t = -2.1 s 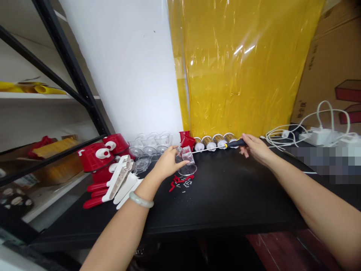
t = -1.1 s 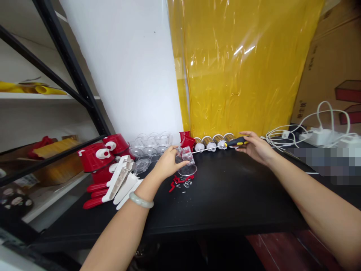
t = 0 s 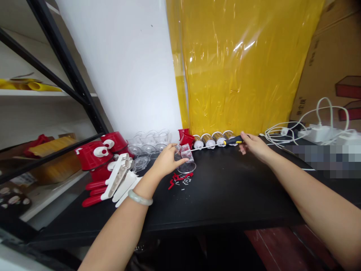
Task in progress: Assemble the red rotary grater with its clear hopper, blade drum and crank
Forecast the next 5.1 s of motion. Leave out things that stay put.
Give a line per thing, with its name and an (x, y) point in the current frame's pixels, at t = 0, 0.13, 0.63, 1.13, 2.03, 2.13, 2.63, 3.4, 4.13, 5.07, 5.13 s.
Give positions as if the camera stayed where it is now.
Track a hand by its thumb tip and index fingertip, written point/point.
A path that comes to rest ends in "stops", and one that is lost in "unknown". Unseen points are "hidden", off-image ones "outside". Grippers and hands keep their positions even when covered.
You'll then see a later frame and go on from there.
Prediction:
right hand: (240, 132)/(239, 141) (242, 131)/(238, 135) (241, 134)/(240, 134) (240, 133)/(240, 137) (242, 132)/(242, 133) (240, 134)/(241, 133) (242, 131)/(240, 136) (241, 132)/(241, 136) (244, 130)/(242, 138) (245, 130)/(244, 133) (244, 132)/(244, 132)

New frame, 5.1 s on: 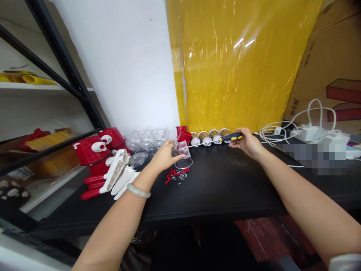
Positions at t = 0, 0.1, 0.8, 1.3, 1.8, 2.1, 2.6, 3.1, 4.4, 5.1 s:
right hand: (239, 128)/(238, 132) (238, 130)/(238, 130) (234, 131)/(236, 137) (236, 131)/(236, 138) (236, 130)/(236, 134) (235, 139)/(238, 129) (234, 141)/(234, 132) (236, 136)/(233, 135) stops

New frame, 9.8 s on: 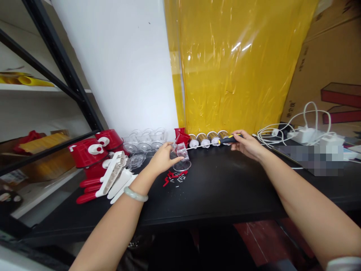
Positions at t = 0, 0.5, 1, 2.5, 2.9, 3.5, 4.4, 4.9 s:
right hand: (232, 135)/(235, 135) (231, 135)/(234, 139) (233, 133)/(234, 136) (238, 129)/(233, 137) (235, 131)/(235, 137) (234, 134)/(234, 133) stops

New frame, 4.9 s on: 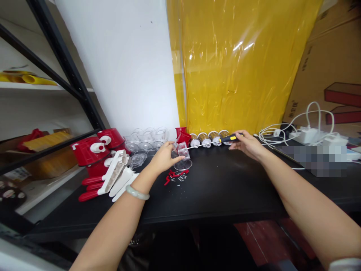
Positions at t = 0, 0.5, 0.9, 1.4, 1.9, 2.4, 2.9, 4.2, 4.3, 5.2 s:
right hand: (235, 134)/(236, 135) (233, 136)/(234, 139) (236, 132)/(232, 134) (229, 133)/(228, 136) (233, 130)/(231, 136) (235, 129)/(231, 138) (234, 131)/(232, 133) (232, 131)/(233, 134) stops

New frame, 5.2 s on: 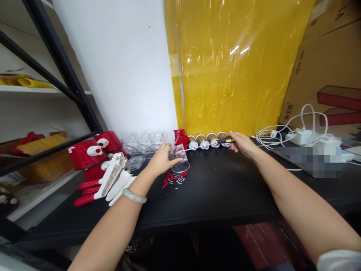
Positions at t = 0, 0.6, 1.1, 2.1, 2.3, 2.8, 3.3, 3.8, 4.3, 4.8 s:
right hand: (228, 132)/(230, 138) (229, 130)/(231, 136) (235, 128)/(234, 133) (236, 124)/(235, 133) (235, 129)/(234, 131) (231, 130)/(233, 143) (230, 130)/(231, 137) (229, 131)/(232, 140) (233, 128)/(229, 135) (231, 129)/(228, 135)

